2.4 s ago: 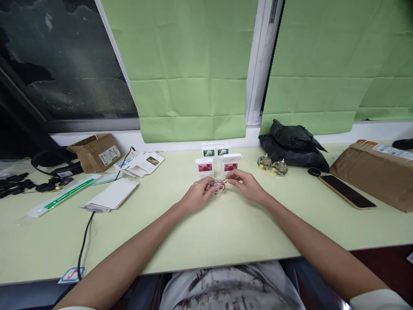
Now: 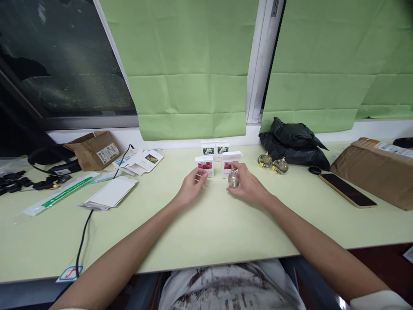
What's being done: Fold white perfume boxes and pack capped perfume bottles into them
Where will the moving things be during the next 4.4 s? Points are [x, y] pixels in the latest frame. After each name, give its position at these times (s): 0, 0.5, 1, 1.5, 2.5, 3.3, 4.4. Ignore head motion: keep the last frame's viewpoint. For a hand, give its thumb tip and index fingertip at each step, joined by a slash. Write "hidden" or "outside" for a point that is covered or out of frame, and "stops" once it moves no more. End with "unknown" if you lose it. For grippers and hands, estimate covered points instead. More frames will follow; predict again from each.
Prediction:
round glass perfume bottle with pink label: [234, 179] [256, 173] [243, 187] [236, 187] [229, 190] stops
left hand: [209, 174]/[207, 176] [208, 177]/[208, 177] [213, 178]/[214, 181] [207, 173]/[207, 175] [231, 194]/[229, 191] [230, 193]/[229, 190] [229, 195]/[226, 194]
right hand: [230, 189]/[230, 165] [251, 179]/[255, 160] [238, 200]/[238, 173] [234, 200]/[234, 175] [235, 183]/[232, 185] stops

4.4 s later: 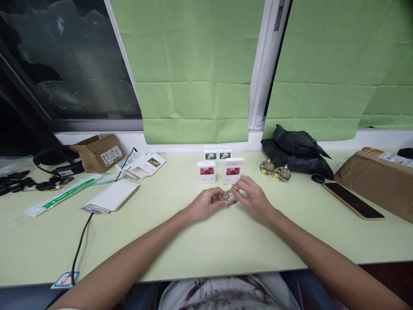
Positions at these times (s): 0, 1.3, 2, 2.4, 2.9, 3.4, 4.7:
round glass perfume bottle with pink label: [229, 196] [229, 197] [229, 196] [228, 197] [221, 194] [218, 189] [221, 193]
left hand: [231, 202]/[228, 201] [230, 202]/[228, 200] [227, 201]/[228, 198] [225, 197]/[226, 194] [219, 189]/[220, 187] [216, 184]/[216, 186] [227, 207]/[226, 187]
right hand: [235, 190]/[233, 193] [236, 190]/[233, 193] [235, 190]/[233, 184] [237, 187]/[234, 187] [235, 188]/[231, 189] [242, 182]/[248, 182] [240, 181]/[234, 181]

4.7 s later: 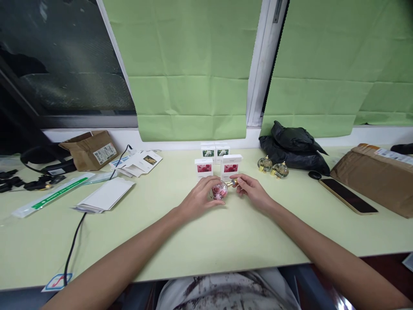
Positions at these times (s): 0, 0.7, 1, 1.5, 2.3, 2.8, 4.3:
round glass perfume bottle with pink label: [219, 190] [217, 189] [218, 191] [217, 189] [225, 193] [228, 188] [239, 182]
gold perfume cap: [235, 183] [231, 183] [230, 186] [231, 181] [235, 185] [235, 178] [244, 171]
white perfume box with red flower picture: [231, 166] [231, 166] [231, 166] [231, 166] [231, 166] [231, 166] [224, 175]
left hand: [225, 204]/[224, 184] [223, 203]/[219, 176] [223, 204]/[221, 180] [224, 194]/[222, 182] [223, 188]/[229, 190] [224, 190]/[227, 182] [220, 187]/[215, 172]
right hand: [238, 178]/[232, 178] [233, 187]/[233, 182] [231, 189]/[232, 184] [231, 186]/[229, 181] [227, 195]/[229, 188] [231, 188]/[229, 178] [240, 177]/[241, 175]

